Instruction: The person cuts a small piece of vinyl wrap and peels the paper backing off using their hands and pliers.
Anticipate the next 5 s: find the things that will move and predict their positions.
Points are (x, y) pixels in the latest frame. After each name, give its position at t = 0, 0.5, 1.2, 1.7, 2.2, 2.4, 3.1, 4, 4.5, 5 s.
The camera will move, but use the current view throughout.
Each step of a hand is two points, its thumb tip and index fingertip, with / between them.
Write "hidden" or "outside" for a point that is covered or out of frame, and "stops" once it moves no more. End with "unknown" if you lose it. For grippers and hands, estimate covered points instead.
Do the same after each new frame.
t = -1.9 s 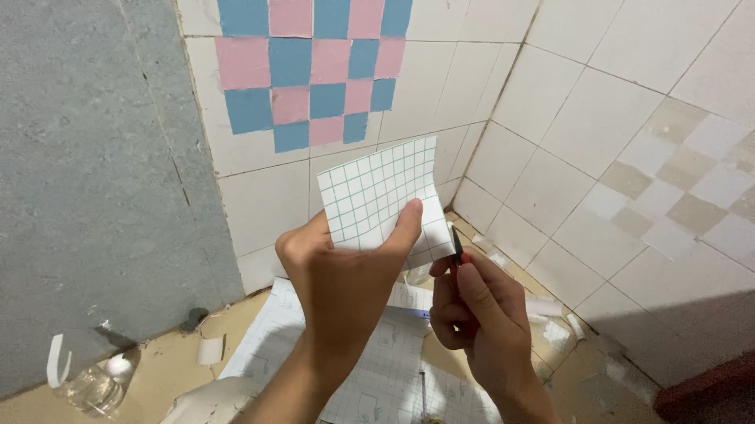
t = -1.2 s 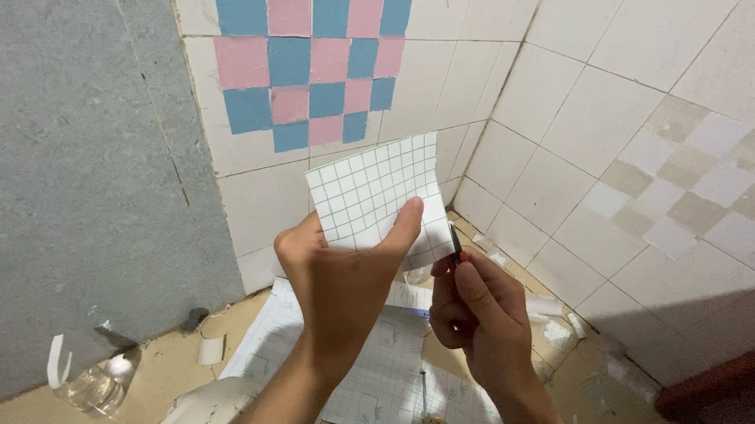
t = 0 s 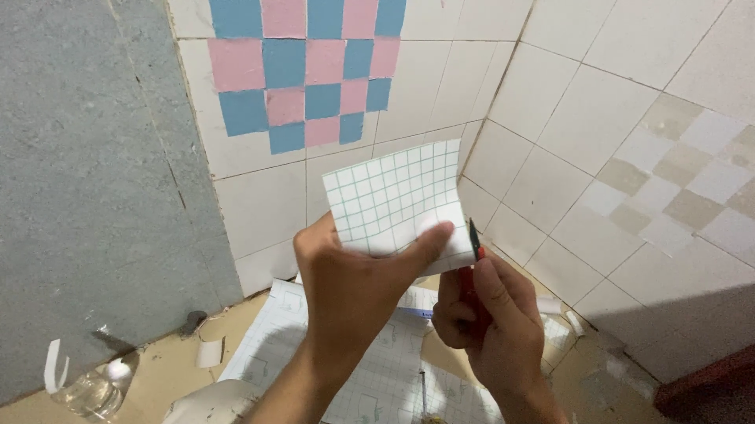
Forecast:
vinyl wrap piece with green grid backing: (400, 208) (381, 194) (387, 194) (391, 198) (394, 201) stops
left hand: (436, 227)/(408, 224) (429, 226)/(388, 217) (430, 223)/(390, 221) (431, 226)/(391, 225) (432, 227)/(396, 227) stops
right hand: (483, 262)/(449, 265) (492, 253)/(448, 271) (488, 254)/(444, 271) (491, 255)/(449, 276) stops

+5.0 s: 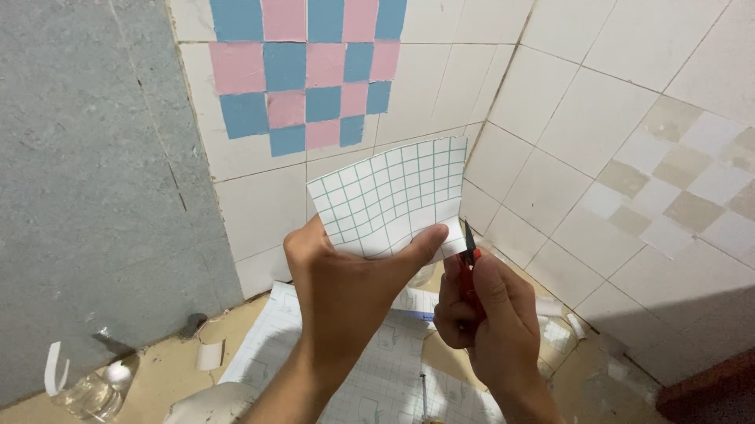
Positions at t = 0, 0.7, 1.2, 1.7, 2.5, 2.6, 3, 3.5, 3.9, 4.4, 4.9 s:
vinyl wrap piece with green grid backing: (393, 204) (390, 204) (389, 203) (389, 200) (393, 206) (394, 206) (394, 209) (394, 210) (388, 208) (401, 220) (398, 219)
red-handled snips: (470, 269) (468, 269) (468, 268) (479, 263) (470, 270) (470, 269) (470, 270) (471, 270) (485, 260) stops
left hand: (432, 231)/(395, 229) (430, 229)/(394, 226) (430, 228)/(392, 225) (431, 228)/(391, 224) (435, 233)/(400, 225) (435, 233)/(400, 228) (435, 235)/(402, 224) (437, 234)/(403, 231) (435, 236)/(403, 229) (440, 240)/(412, 230) (435, 237)/(405, 225)
right hand: (490, 255)/(448, 279) (485, 256)/(448, 279) (485, 255)/(450, 277) (498, 248)/(462, 277) (486, 255)/(452, 281) (486, 254)/(453, 281) (484, 255)/(453, 282) (484, 258)/(450, 276) (501, 247)/(466, 272) (493, 255)/(458, 281) (491, 260)/(454, 282)

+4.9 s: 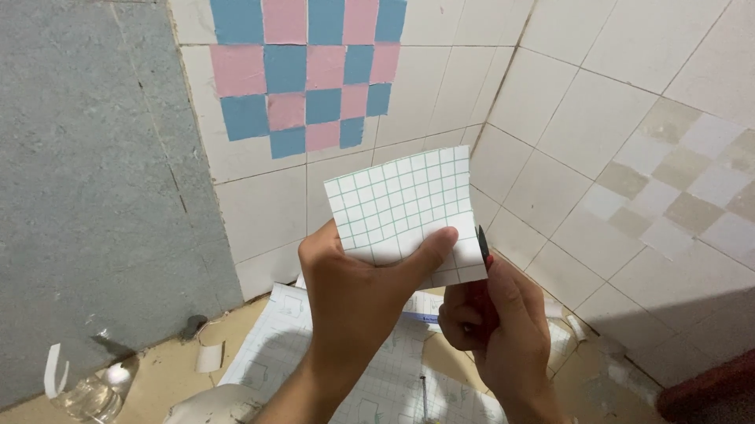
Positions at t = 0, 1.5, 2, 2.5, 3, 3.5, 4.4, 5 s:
vinyl wrap piece with green grid backing: (408, 220) (416, 225) (421, 227) (422, 228) (419, 226) (417, 220) (437, 239) (434, 234)
red-handled snips: (490, 267) (486, 261) (496, 260) (498, 266) (525, 260) (493, 272) (498, 250) (497, 246)
left hand: (445, 238)/(415, 226) (452, 247)/(424, 243) (444, 234)/(422, 238) (441, 229)/(427, 243) (436, 228)/(419, 241) (437, 222)/(418, 232) (457, 242)/(445, 233) (455, 237)/(443, 229)
right hand: (498, 263)/(461, 284) (497, 257)/(463, 276) (511, 254)/(465, 265) (507, 261)/(466, 277) (545, 253)/(501, 259) (504, 257)/(464, 268) (510, 244)/(471, 267) (509, 242)/(472, 264)

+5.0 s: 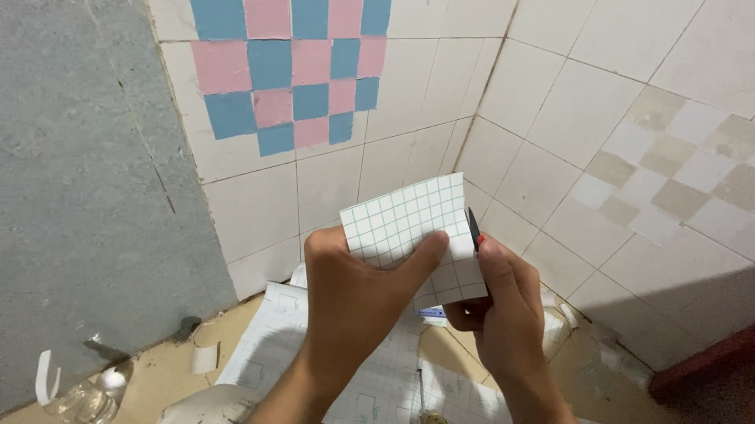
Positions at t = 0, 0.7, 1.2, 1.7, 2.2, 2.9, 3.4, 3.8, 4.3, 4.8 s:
vinyl wrap piece with green grid backing: (415, 240) (413, 239) (417, 241) (414, 235) (427, 247) (437, 256) stops
red-handled snips: (480, 249) (477, 245) (483, 245) (484, 254) (488, 256) (497, 246) (497, 246) (498, 239) (496, 231) (494, 228)
left hand: (436, 242)/(424, 235) (436, 242)/(426, 236) (440, 243)/(428, 235) (419, 223)/(413, 246) (436, 234)/(428, 255) (446, 240)/(438, 263) (446, 238)/(436, 268) (451, 242)/(444, 253) (451, 240)/(443, 260) (451, 241)/(443, 263)
right hand: (491, 245)/(456, 267) (488, 242)/(455, 266) (499, 239)/(464, 265) (490, 254)/(453, 273) (499, 249)/(459, 263) (511, 247)/(460, 254) (510, 247)/(463, 252) (511, 240)/(466, 260) (508, 238)/(460, 249) (503, 237)/(462, 251)

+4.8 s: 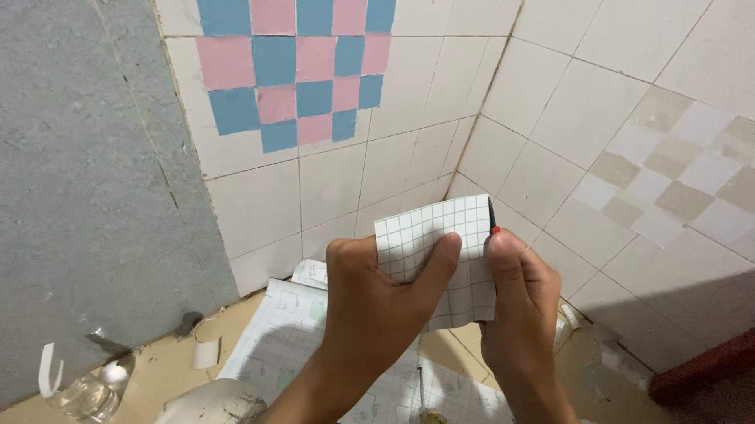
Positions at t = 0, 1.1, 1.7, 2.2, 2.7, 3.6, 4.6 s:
vinyl wrap piece with green grid backing: (438, 259) (439, 259) (430, 262) (412, 248) (441, 266) (460, 287) (425, 312)
red-handled snips: (495, 232) (506, 249) (520, 250) (485, 265) (494, 263) (508, 257) (512, 264)
left hand: (453, 243)/(445, 265) (449, 243)/(440, 268) (441, 246)/(435, 257) (420, 233)/(412, 257) (451, 250)/(442, 268) (468, 272)/(457, 283) (441, 311)/(433, 289)
right hand: (504, 240)/(464, 254) (528, 240)/(481, 251) (555, 237)/(496, 242) (505, 246)/(469, 271) (509, 245)/(468, 267) (523, 241)/(481, 267) (469, 270)/(482, 262)

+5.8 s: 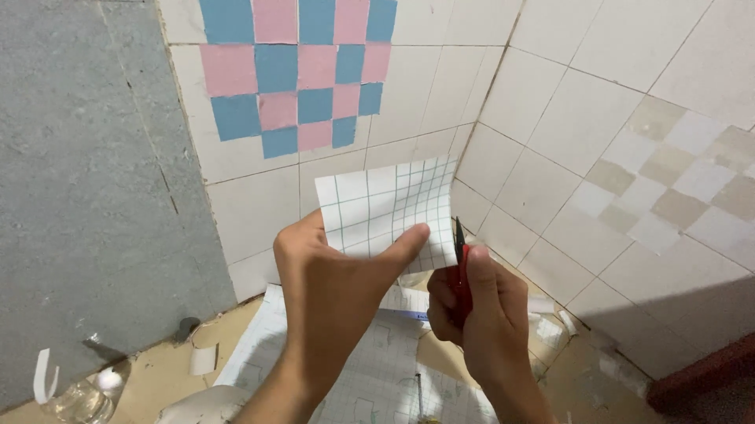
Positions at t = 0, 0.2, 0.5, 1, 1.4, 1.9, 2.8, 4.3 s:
right hand: (484, 246)/(443, 275) (480, 246)/(442, 288) (479, 245)/(433, 282) (472, 247)/(445, 283) (471, 251)/(447, 285) (463, 249)/(444, 284) (462, 251)/(441, 283) (467, 250)/(458, 290)

